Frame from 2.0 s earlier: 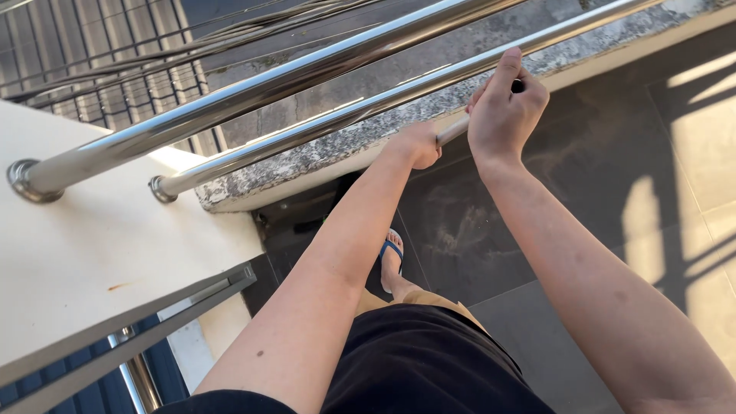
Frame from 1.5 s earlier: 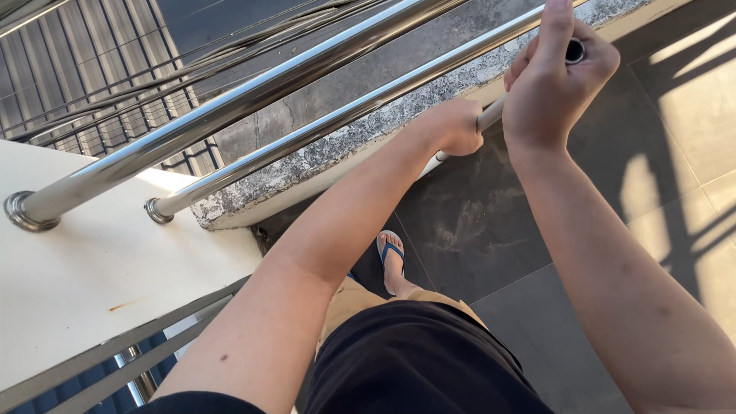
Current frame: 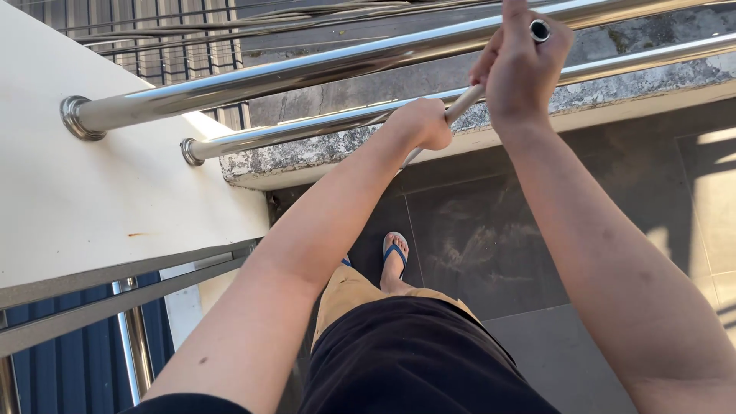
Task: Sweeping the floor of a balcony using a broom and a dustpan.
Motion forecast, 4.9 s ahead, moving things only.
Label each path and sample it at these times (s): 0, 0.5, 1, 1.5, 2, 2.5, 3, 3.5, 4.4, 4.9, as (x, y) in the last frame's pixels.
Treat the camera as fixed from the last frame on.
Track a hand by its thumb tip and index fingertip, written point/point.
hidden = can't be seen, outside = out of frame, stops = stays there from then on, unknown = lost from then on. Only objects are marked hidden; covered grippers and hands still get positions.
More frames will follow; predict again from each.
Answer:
broom with white handle and green head: (414, 155) (339, 136) (438, 126) (515, 139) (528, 147) (517, 186) (596, 172) outside (721, 148) (682, 127)
left hand: (435, 135)/(432, 133) (333, 158)/(330, 152) (419, 145)/(420, 139) (494, 154)/(488, 149) (502, 162)/(489, 157) (501, 189)/(483, 186) (543, 184)/(529, 183) (687, 164)/(667, 164) (646, 162)/(631, 161) (607, 144)/(594, 144)
right hand: outside/(500, 57) (355, 55)/(353, 101) (503, 37)/(476, 87) (626, 61)/(573, 114) (674, 37)/(630, 105) (680, 112)/(638, 169) outside/(724, 149) outside outside outside

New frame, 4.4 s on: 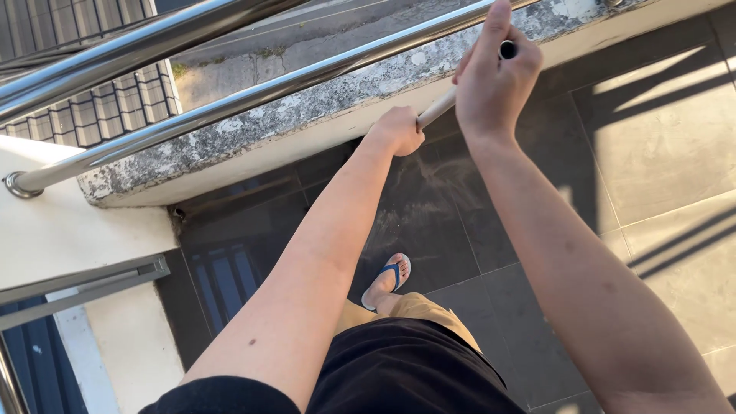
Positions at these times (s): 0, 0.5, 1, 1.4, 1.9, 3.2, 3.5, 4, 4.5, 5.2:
broom with white handle and green head: (429, 115) (354, 102) (362, 118) (508, 74) (534, 78) (528, 69) (494, 135) (491, 167) (483, 94) (380, 331)
left hand: (418, 134)/(411, 134) (347, 124)/(347, 124) (359, 139)/(353, 137) (476, 107)/(468, 106) (494, 107)/(474, 111) (502, 84)/(484, 98) (474, 148)/(456, 158) (473, 173)/(460, 184) (464, 113)/(450, 121) (381, 255)/(374, 259)
right hand: (501, 7)/(474, 69) outside/(412, 52) (383, 22)/(395, 76) outside/(588, 21) outside outside/(593, 4) (529, 28)/(539, 79) (496, 125)/(525, 137) outside/(518, 20) (368, 258)/(403, 274)

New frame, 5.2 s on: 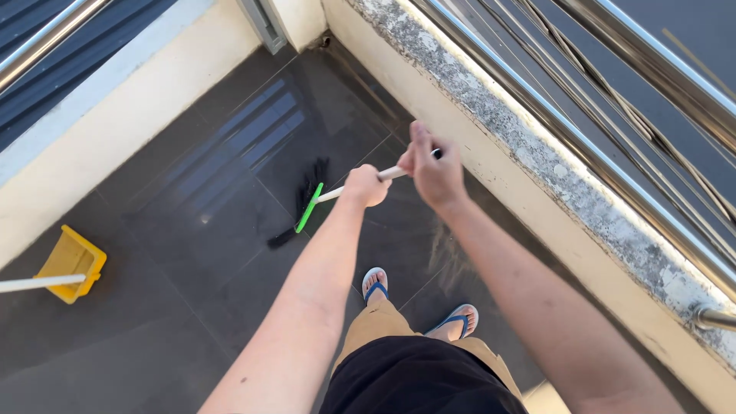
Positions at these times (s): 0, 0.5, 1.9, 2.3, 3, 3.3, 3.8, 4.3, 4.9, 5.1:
broom with white handle and green head: (337, 193) (588, 179) (681, 184) (619, 127) (568, 171) (660, 259) outside (592, 300) (646, 308) outside
left hand: (391, 183)/(382, 182) (560, 192)/(546, 189) (620, 194)/(615, 190) (564, 144)/(559, 134) (590, 196)/(588, 189) (670, 281)/(661, 274) (712, 315)/(697, 298) (542, 291)/(531, 282) (590, 295)/(579, 285) (681, 292)/(668, 280)
right hand: (418, 123)/(410, 167) (704, 94)/(664, 150) outside outside/(712, 117) outside/(728, 198) outside outside (715, 283)/(694, 323) outside outside

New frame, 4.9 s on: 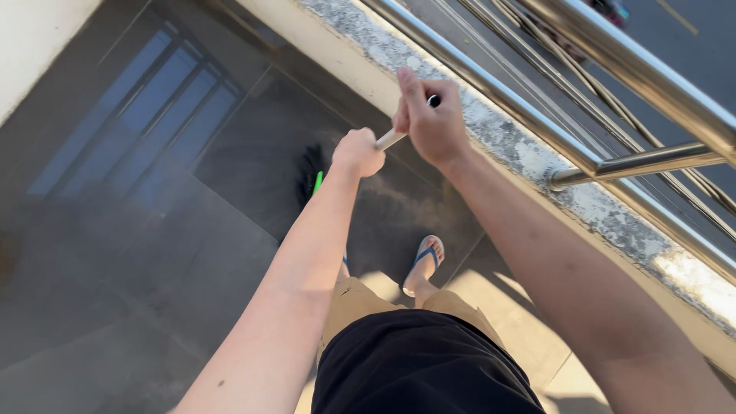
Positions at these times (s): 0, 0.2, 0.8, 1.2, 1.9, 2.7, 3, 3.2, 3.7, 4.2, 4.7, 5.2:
broom with white handle and green head: (386, 140) (478, 117) (376, 154) (296, 272) (436, 124) outside outside outside outside outside stops
left hand: (377, 154)/(372, 149) (455, 134)/(450, 127) (363, 174)/(359, 165) (308, 267)/(299, 265) (431, 134)/(424, 138) outside outside outside outside outside stops
right hand: (404, 67)/(404, 123) (535, 27)/(519, 90) (391, 57)/(416, 106) (259, 250)/(298, 267) (428, 37)/(457, 85) outside outside outside outside outside outside outside

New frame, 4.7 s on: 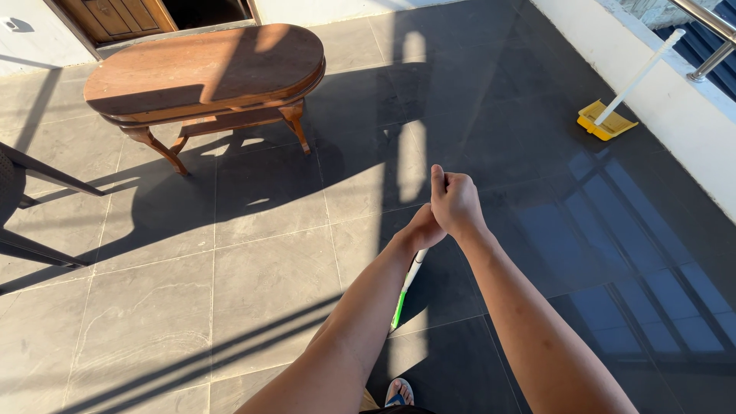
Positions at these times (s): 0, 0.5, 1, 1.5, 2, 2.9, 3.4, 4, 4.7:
broom with white handle and green head: (419, 258) (420, 259) (422, 263) (423, 261) (421, 261) (422, 258) (423, 258) (411, 269) (360, 141)
left hand: (461, 217)/(463, 215) (462, 218)/(462, 215) (462, 219)/(467, 211) (462, 221)/(464, 222) (461, 220)/(462, 217) (461, 219)/(461, 219) (463, 219)/(462, 223) (447, 236)/(450, 242) (375, 156)/(373, 156)
right hand: (434, 165)/(441, 202) (434, 168)/(440, 205) (434, 172)/(441, 209) (437, 172)/(444, 209) (436, 170)/(445, 207) (441, 169)/(449, 206) (443, 167)/(449, 204) (438, 182)/(438, 213) (350, 67)/(358, 104)

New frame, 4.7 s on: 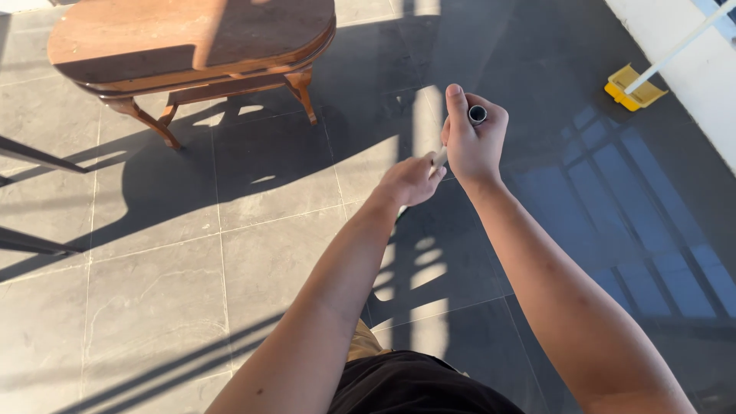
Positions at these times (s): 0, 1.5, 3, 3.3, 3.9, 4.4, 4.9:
broom with white handle and green head: (438, 161) outside outside outside outside outside outside
left hand: (445, 171)/(436, 167) outside outside outside outside outside outside
right hand: (454, 83)/(456, 129) outside outside unknown

